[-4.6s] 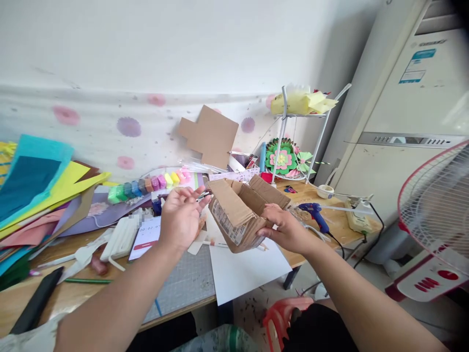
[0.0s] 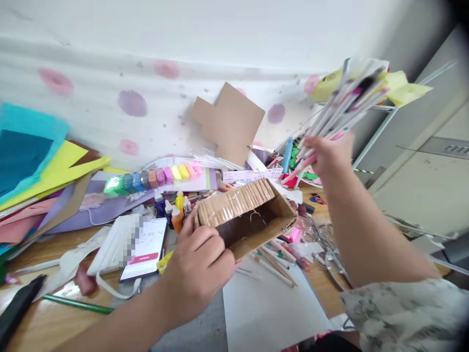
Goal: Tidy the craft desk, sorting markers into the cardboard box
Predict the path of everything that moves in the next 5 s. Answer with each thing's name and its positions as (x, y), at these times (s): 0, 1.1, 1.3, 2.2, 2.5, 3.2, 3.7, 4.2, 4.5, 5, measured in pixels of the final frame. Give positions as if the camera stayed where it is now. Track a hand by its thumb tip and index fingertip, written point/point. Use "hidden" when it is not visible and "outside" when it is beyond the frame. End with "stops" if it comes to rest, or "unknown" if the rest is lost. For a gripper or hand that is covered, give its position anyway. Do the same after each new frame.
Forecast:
open cardboard box: (243, 220) (250, 238) (244, 238) (248, 246) (242, 243) (244, 230) (242, 221) (249, 235) (247, 231) (244, 221)
large bunch of assorted markers: (339, 115) (290, 238) (282, 233) (274, 278) (251, 283) (239, 272) (256, 288) (253, 277) (246, 273) (241, 263)
left hand: (233, 255)/(221, 267) (242, 255)/(227, 260) (236, 255)/(216, 263) (224, 247)/(222, 259) (217, 235)/(230, 229) (237, 243)/(234, 242) (251, 260)/(249, 263) (232, 270)/(232, 240) (223, 250)/(222, 251) (215, 238)/(215, 238)
right hand: (301, 141)/(309, 135) (291, 232)/(286, 219) (280, 217)/(274, 217) (257, 233)/(255, 227) (270, 231)/(260, 223) (275, 240)/(269, 224) (268, 236)/(266, 224) (275, 236)/(269, 217) (269, 237)/(265, 217) outside

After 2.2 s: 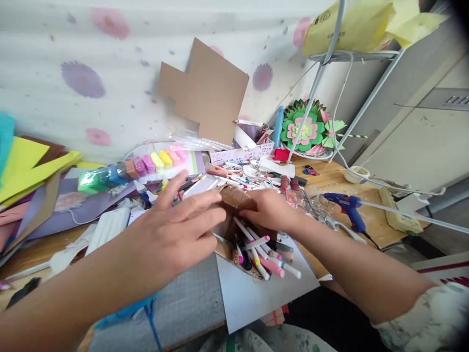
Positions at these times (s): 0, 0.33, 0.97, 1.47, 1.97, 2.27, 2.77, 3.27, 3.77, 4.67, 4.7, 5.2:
open cardboard box: (236, 227) (227, 226) (231, 212) (227, 204) (235, 217) (233, 213) (227, 204) (219, 202) (225, 203) (207, 177) (206, 178) (199, 173)
large bunch of assorted markers: (262, 254) (240, 262) (231, 252) (247, 266) (243, 257) (236, 254) (228, 249) (221, 247) (227, 241) (213, 221) (213, 221) (208, 218)
white marker with a coral band: hidden hidden hidden hidden hidden hidden hidden hidden (243, 227) (232, 203) (231, 203) (229, 199)
bunch of white markers with green and grey bands: hidden hidden hidden hidden hidden hidden hidden hidden (269, 258) (256, 231) (256, 231) (260, 243)
left hand: (202, 235)/(202, 247) (197, 223)/(211, 215) (226, 226)/(223, 224) (237, 241)/(238, 243) (218, 253)/(216, 225) (209, 235)/(209, 236) (198, 225)/(200, 224) (193, 226)/(196, 225) (199, 221)/(201, 222) (189, 199)/(191, 200) (188, 198)/(190, 200) (182, 195)/(185, 197)
right hand: (244, 213)/(243, 208) (257, 210)/(248, 203) (263, 218)/(256, 203) (255, 215)/(254, 204) (262, 215)/(256, 196) (256, 216)/(252, 196) outside unknown

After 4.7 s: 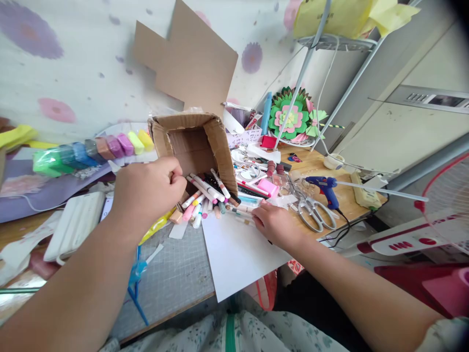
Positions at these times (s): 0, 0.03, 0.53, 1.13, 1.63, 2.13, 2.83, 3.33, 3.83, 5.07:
open cardboard box: (193, 154) (192, 155) (185, 149) (189, 152) (190, 155) (187, 154) (190, 158) (209, 171) (205, 168) (188, 158)
large bunch of assorted markers: (201, 199) (201, 200) (195, 196) (197, 200) (198, 200) (195, 199) (196, 199) (212, 209) (209, 209) (194, 200)
white marker with a coral band: (220, 183) (220, 183) (217, 179) (216, 181) (216, 183) (214, 182) (213, 182) (225, 195) hidden hidden
bunch of white markers with green and grey bands: (243, 212) (243, 212) (248, 221) (248, 221) (237, 212) (247, 202) (236, 204) (305, 143) (207, 191) (198, 184)
bunch of red, green and blue pencils: (251, 194) (251, 194) (251, 194) (251, 194) (251, 194) (251, 194) (251, 194) (251, 194) (251, 194) (243, 181)
pale pink cosmetic tube: hidden hidden hidden hidden hidden (243, 213) (246, 247) stops
left hand: (175, 176)/(177, 179) (173, 176)/(176, 178) (167, 171)/(170, 174) (169, 173)/(170, 177) (169, 175)/(171, 179) (168, 173)/(170, 177) (170, 174)/(171, 179) (186, 185)/(186, 189) (181, 183)/(182, 187) (170, 173)/(168, 177)
right hand: (257, 217)/(256, 220) (257, 217)/(256, 219) (287, 257)/(273, 251) (301, 236)/(289, 223) (254, 224)/(250, 221) (259, 206)/(264, 208) (245, 206)/(246, 205) (260, 153)/(265, 156) (258, 174)/(255, 174) (247, 192)/(248, 186)

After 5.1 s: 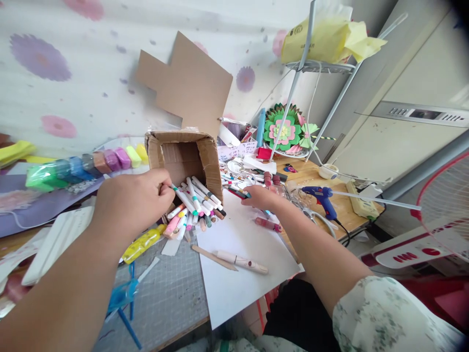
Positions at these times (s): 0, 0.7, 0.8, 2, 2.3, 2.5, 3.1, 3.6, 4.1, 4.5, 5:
open cardboard box: (184, 171) (210, 188) (209, 188) (213, 191) (216, 190) (214, 189) (182, 174) (185, 179) (204, 181) (207, 188) (199, 184)
large bunch of assorted markers: (189, 213) (211, 231) (209, 231) (212, 238) (216, 238) (216, 230) (190, 217) (191, 219) (204, 226) (205, 233) (201, 224)
bunch of white markers with green and grey bands: (193, 197) (215, 214) (213, 214) hidden hidden hidden (198, 203) (199, 204) (203, 210) (204, 217) (199, 210)
bunch of red, green and blue pencils: (239, 193) (242, 186) (239, 196) (223, 238) (228, 234) (224, 231) (211, 201) (212, 203) (219, 213) (221, 223) hidden
white markers with red and pale bands: hidden hidden hidden hidden hidden hidden (250, 198) (242, 199) (278, 169) (223, 215) (214, 203)
dark pink lip gloss tube: (267, 224) hidden hidden hidden hidden hidden (269, 220) (241, 243) stops
left hand: (165, 186)/(163, 190) (184, 202)/(186, 204) (182, 201)/(185, 203) (189, 203)/(191, 205) (193, 205)/(195, 207) (192, 203)/(194, 203) (160, 182)/(161, 183) (163, 183)/(163, 187) (174, 192)/(177, 196) (178, 197)/(181, 202) (173, 191)/(175, 197)
right hand: (244, 203)/(245, 197) (249, 183)/(246, 187) (228, 196)/(232, 194) (197, 219)/(197, 209) (197, 217)/(196, 195) (198, 214)/(198, 201) (276, 231)/(274, 224) (251, 207)/(249, 203) (257, 174)/(252, 176) (241, 202)/(220, 201) (242, 237)/(230, 219)

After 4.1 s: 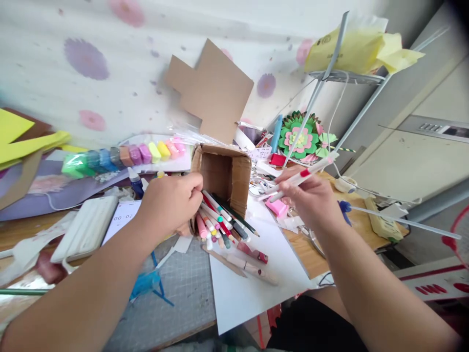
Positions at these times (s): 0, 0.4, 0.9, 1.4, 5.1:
open cardboard box: (221, 182) (224, 189) (217, 184) (204, 176) hidden
large bunch of assorted markers: (218, 227) (219, 234) (215, 225) (207, 217) hidden
bunch of white markers with green and grey bands: (218, 210) (219, 218) (214, 210) (209, 201) hidden
bunch of red, green and blue pencils: (236, 215) (239, 226) hidden hidden hidden
white markers with red and pale bands: (299, 177) (237, 217) (229, 205) (227, 201) hidden
small pink plastic case: (277, 206) (277, 206) (277, 206) (275, 203) (236, 214)
left hand: (193, 190)/(194, 195) (197, 195)/(198, 201) (192, 189)/(193, 195) (185, 181)/(184, 184) unknown
right hand: (277, 180)/(271, 182) (258, 207)/(238, 204) (258, 243)/(246, 223) (276, 211)/(277, 200) (281, 134)/(285, 131)

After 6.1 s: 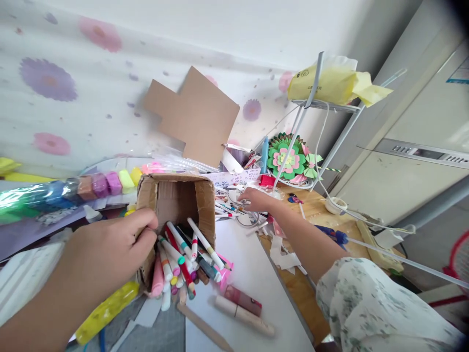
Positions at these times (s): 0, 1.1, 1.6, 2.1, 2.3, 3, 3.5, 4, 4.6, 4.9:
open cardboard box: (177, 223) hidden (177, 226) (194, 223) (191, 221) (185, 222) (190, 224) stops
large bunch of assorted markers: (180, 268) hidden (180, 274) (199, 266) (196, 263) (192, 260) (197, 260) stops
bunch of white markers with green and grey bands: (181, 245) hidden (178, 250) (196, 245) (193, 243) (190, 240) (195, 242) stops
white markers with red and pale bands: (202, 242) hidden (201, 248) (215, 244) (212, 241) (209, 240) (213, 241) stops
coiled grey cable: (245, 212) (314, 54) (305, 106) stops
right hand: (247, 207)/(240, 202) (334, 38)/(333, 37) (329, 62)/(324, 64) (271, 202)/(272, 197) (279, 197)/(279, 197) (286, 233)/(279, 228) (275, 216)/(269, 206) (283, 235)/(268, 225) (252, 223)/(250, 210) (252, 218)/(247, 205)

